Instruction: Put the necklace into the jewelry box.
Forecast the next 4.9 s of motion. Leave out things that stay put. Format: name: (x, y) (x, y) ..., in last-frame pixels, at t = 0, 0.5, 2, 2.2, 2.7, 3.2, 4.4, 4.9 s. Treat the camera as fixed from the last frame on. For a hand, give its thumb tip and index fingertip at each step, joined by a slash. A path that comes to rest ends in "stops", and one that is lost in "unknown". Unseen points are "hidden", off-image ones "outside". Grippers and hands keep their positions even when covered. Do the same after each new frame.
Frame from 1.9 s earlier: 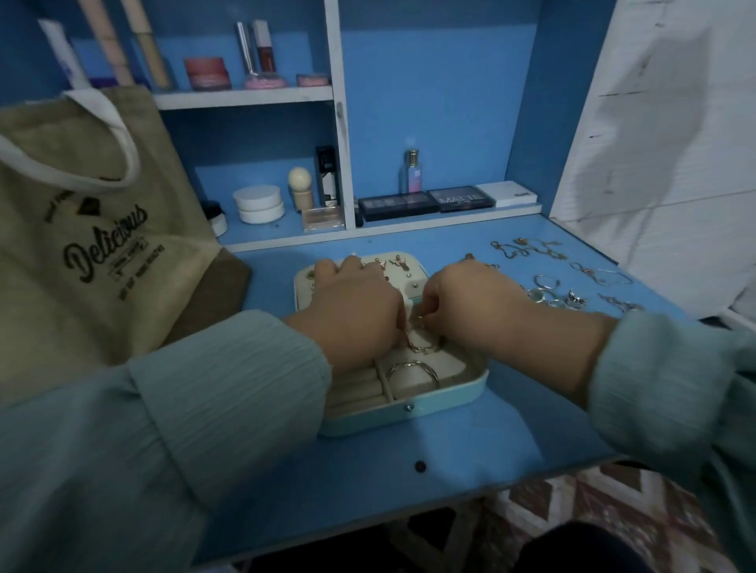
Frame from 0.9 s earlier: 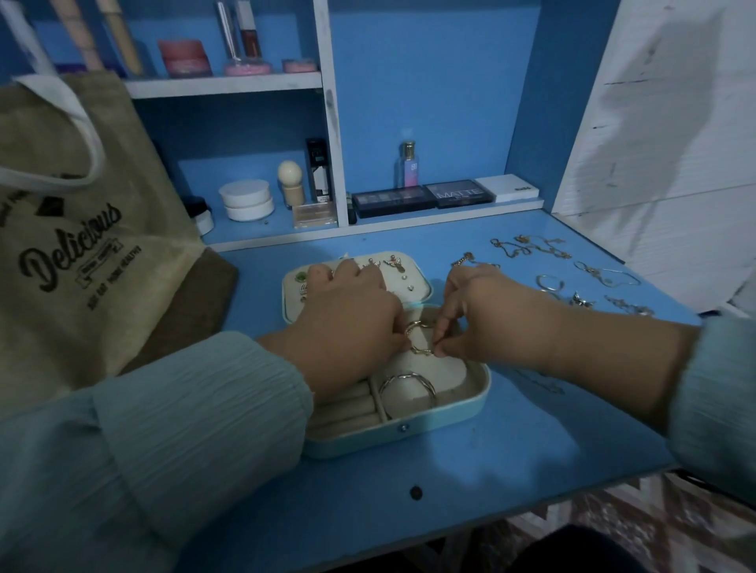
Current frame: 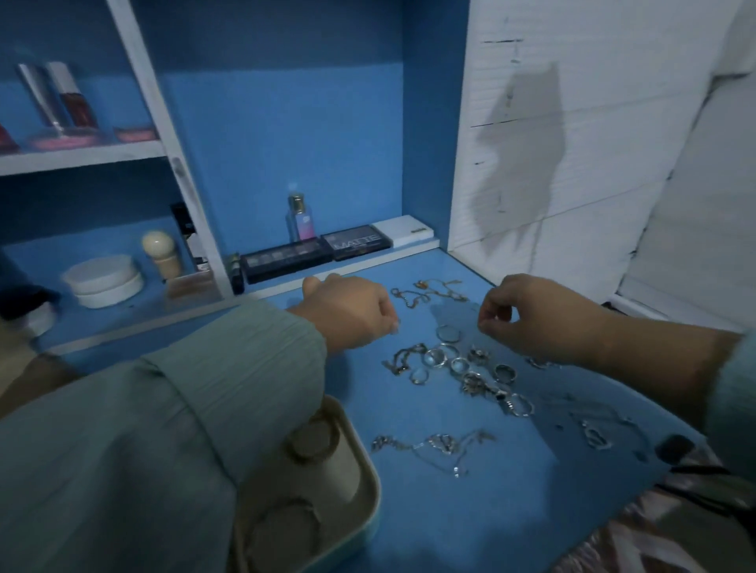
silver hoop earring: (449, 334) (449, 334) (402, 326) (400, 321) (358, 364) (322, 491) (346, 496) (346, 496)
silver hoop earring: (446, 352) (446, 352) (442, 346) (435, 309) (366, 372) (334, 489) (348, 496) (348, 496)
left hand: (402, 313)/(394, 318) (455, 324)/(455, 318) (393, 311)/(395, 318) (387, 308)/(389, 320) (348, 344)/(356, 366) (324, 455)/(322, 466) (150, 381)/(150, 389) (145, 359)/(157, 361)
right hand: (477, 323)/(478, 329) (529, 332)/(511, 332) (439, 327)/(437, 329) (435, 292)/(435, 296) (362, 351)/(366, 355) (320, 465)/(311, 468) (281, 332)/(276, 333) (210, 339)/(218, 340)

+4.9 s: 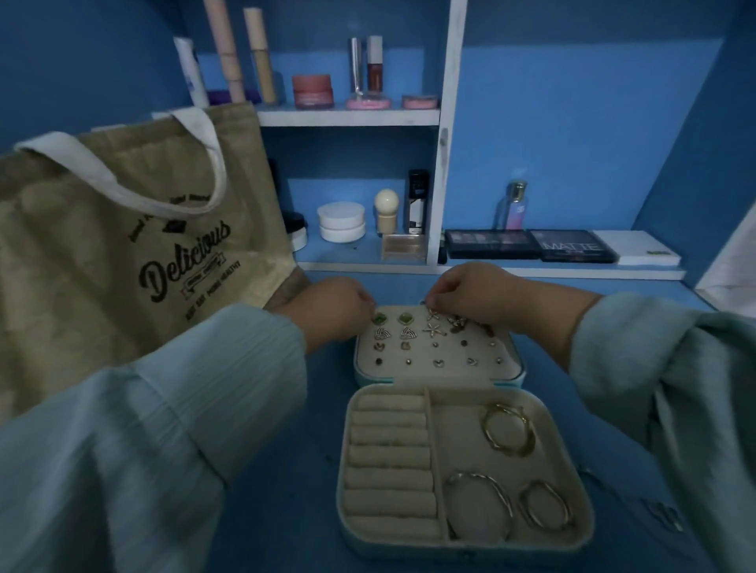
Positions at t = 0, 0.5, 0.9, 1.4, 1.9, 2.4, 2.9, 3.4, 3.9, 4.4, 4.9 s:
jewelry box's cream earring flap: (433, 343) (436, 325) (444, 344) (435, 430) (460, 428) (474, 417) stops
thin gold chain bracelet: (641, 336) (641, 336) (641, 336) (641, 336) (641, 336) (641, 336) (582, 342) (588, 320) (648, 289) (690, 301) (702, 319)
left hand: (372, 296)/(374, 301) (366, 272)/(375, 272) (370, 292)/(375, 292) (354, 463)/(369, 447) (408, 389)/(417, 406) (555, 338)/(565, 336) (565, 340)/(557, 346) (605, 267)/(608, 276) (607, 213)/(620, 234) (648, 198)/(664, 209) (597, 206)/(633, 199)
right hand: (423, 298)/(425, 301) (432, 258)/(435, 270) (479, 293)/(476, 285) (500, 474)/(498, 466) (535, 415)/(544, 451) (654, 352)/(639, 348) (589, 358)/(571, 343) (579, 318)/(584, 309) (644, 272)/(650, 287) (670, 284)/(669, 301) (692, 325)/(683, 311)

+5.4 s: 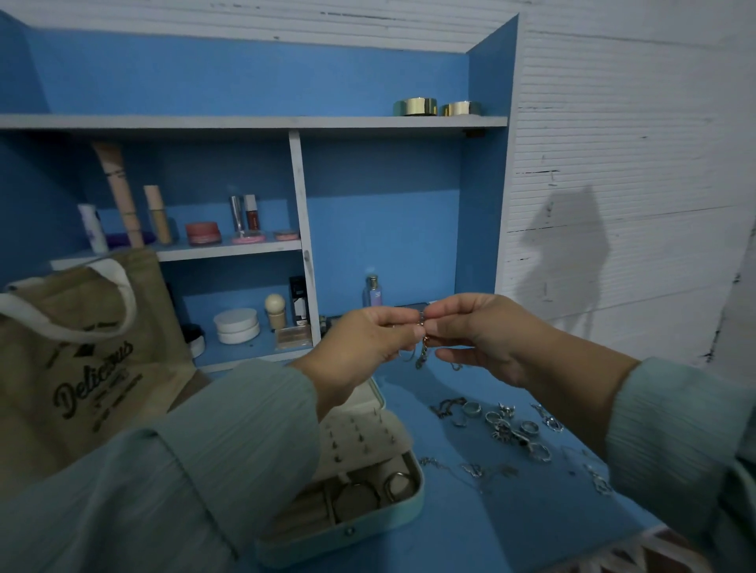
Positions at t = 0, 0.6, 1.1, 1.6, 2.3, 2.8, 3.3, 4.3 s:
thin gold chain bracelet: (422, 339) (414, 336) (415, 331) (414, 336) (401, 318) (402, 322) (413, 333) (427, 320)
left hand: (426, 326)/(428, 314) (408, 319)/(417, 307) (396, 315)/(410, 303) (421, 317)/(426, 317) (381, 306)/(398, 314) (391, 310)/(399, 317) (407, 329)/(410, 320) (413, 329)/(430, 333)
right hand: (421, 329)/(424, 316) (417, 327)/(410, 310) (415, 321)/(408, 305) (411, 303)/(409, 299) (426, 309)/(415, 311) (432, 301)/(431, 316) (436, 300)/(430, 303) (431, 292)/(444, 313)

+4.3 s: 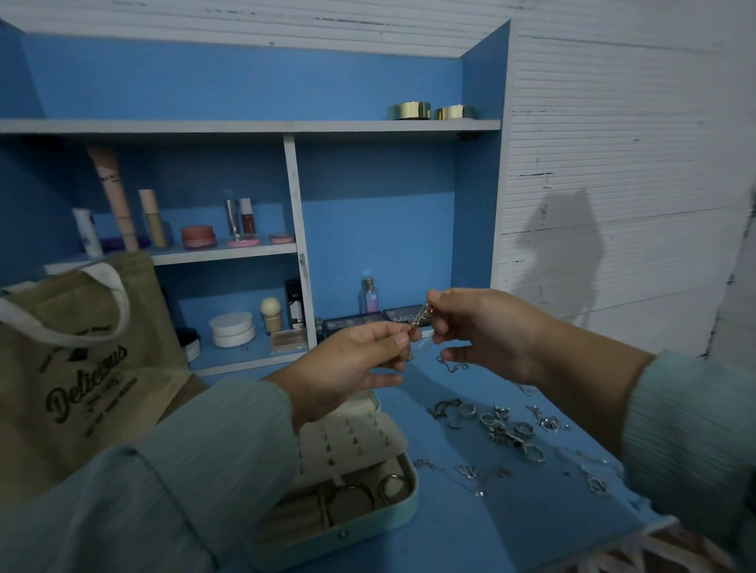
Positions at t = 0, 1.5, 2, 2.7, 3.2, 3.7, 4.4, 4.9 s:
thin gold chain bracelet: (418, 321) (407, 353) (394, 348) (381, 349) (365, 346) (309, 334) (261, 347) (269, 390)
gold link bracelet: (443, 408) (443, 408) (436, 406) (427, 389) (384, 364) (321, 359) (252, 336) (258, 396)
left hand: (407, 331)/(423, 335) (406, 341)/(423, 344) (392, 346)/(409, 345) (387, 332)/(398, 341) (374, 310)/(392, 320) (325, 291)/(343, 298) (259, 316)/(274, 318) (260, 373)/(265, 385)
right hand: (424, 294)/(436, 314) (446, 392)/(435, 393) (435, 392)/(434, 396) (427, 378)/(428, 375) (381, 313)/(384, 314) (343, 300)/(330, 294) (292, 307)/(282, 314) (278, 373)/(281, 378)

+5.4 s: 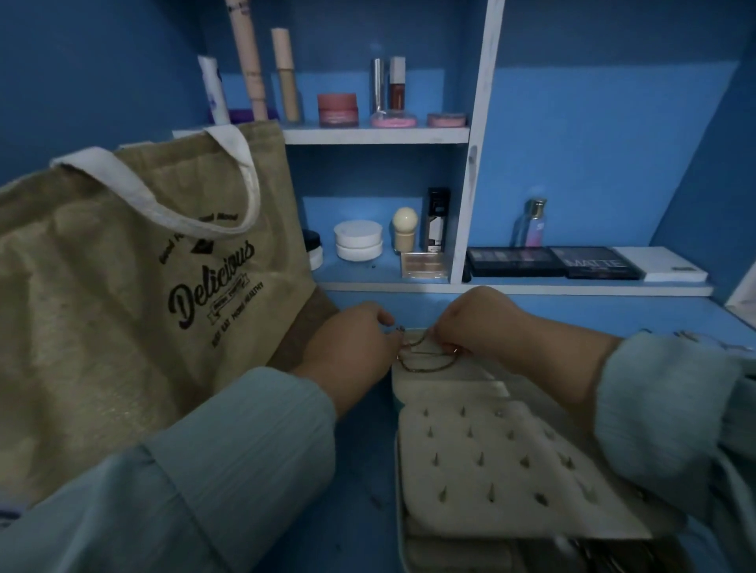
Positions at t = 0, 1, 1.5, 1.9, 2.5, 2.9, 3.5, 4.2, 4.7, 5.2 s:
thin gold chain bracelet: (416, 346) (415, 355) (421, 358) (421, 367) (428, 363) (433, 361) (423, 364) (417, 369) stops
gold link bracelet: (425, 359) (424, 364) (430, 366) (430, 371) (440, 371) (447, 371) (426, 369) stops
left hand: (403, 321)/(397, 321) (400, 339)/(395, 342) (410, 353)/(406, 339) (412, 353)/(417, 358) (419, 355)/(428, 357) (420, 374)/(438, 372) (411, 371)/(419, 363) (409, 360)/(424, 365) (521, 353)/(528, 370) (657, 348)/(660, 335)
right hand: (431, 332)/(434, 340) (421, 336)/(418, 336) (422, 343)/(422, 345) (436, 359)/(417, 351) (440, 365)/(417, 377) (458, 350)/(431, 364) (446, 364)/(424, 378) (457, 357)/(430, 373) (630, 357)/(623, 367) outside/(744, 365)

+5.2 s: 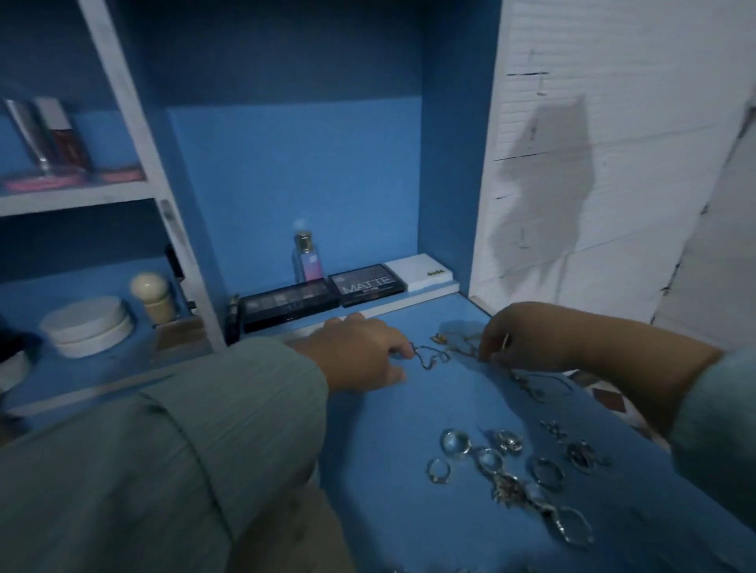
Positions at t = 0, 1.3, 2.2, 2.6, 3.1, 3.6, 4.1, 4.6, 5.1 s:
gold pendant necklace: (444, 346) (442, 328) (394, 310) (297, 264) hidden hidden hidden hidden (134, 419)
left hand: (409, 365)/(415, 347) (428, 285)/(431, 298) (381, 180)/(378, 186) (217, 39)/(243, 41) unknown
right hand: (489, 356)/(475, 355) (447, 278)/(445, 292) (383, 154)/(381, 161) (356, 67)/(346, 74) unknown

